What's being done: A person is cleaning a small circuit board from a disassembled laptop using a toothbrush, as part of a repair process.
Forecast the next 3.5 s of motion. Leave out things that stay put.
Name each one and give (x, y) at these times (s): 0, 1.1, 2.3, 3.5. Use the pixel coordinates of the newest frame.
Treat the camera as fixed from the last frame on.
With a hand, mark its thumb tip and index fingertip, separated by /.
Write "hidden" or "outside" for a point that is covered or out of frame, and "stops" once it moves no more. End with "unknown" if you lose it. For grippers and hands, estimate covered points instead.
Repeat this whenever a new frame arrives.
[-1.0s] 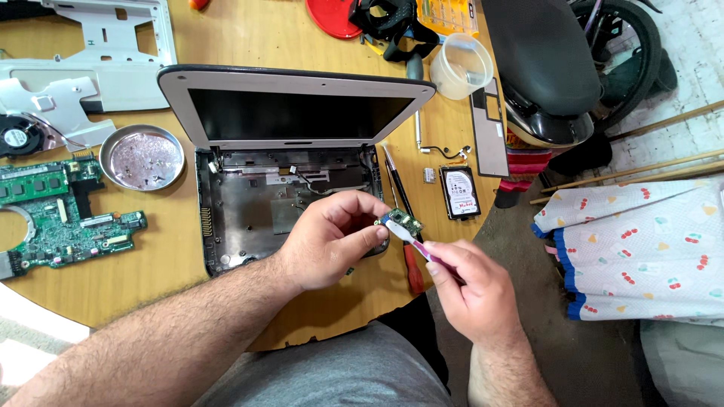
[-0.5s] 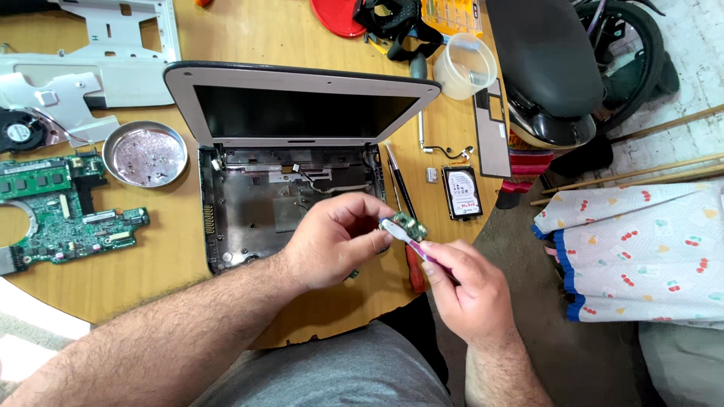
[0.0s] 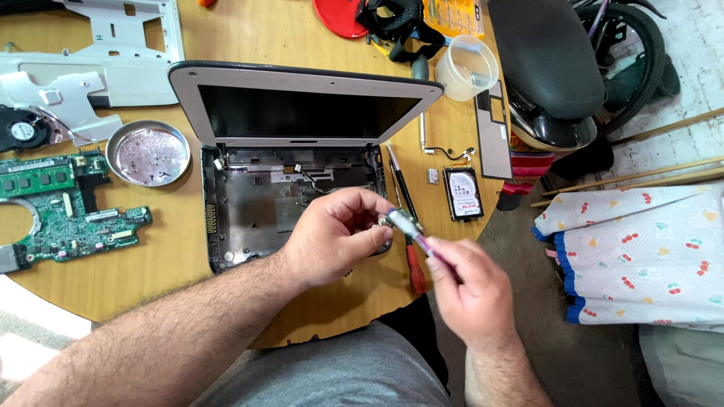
small green circuit board: (396, 220) (396, 220) (389, 235) (396, 239)
left hand: (392, 233)/(392, 219) (388, 230)/(391, 214) (396, 244)/(397, 211) (393, 248)/(380, 220)

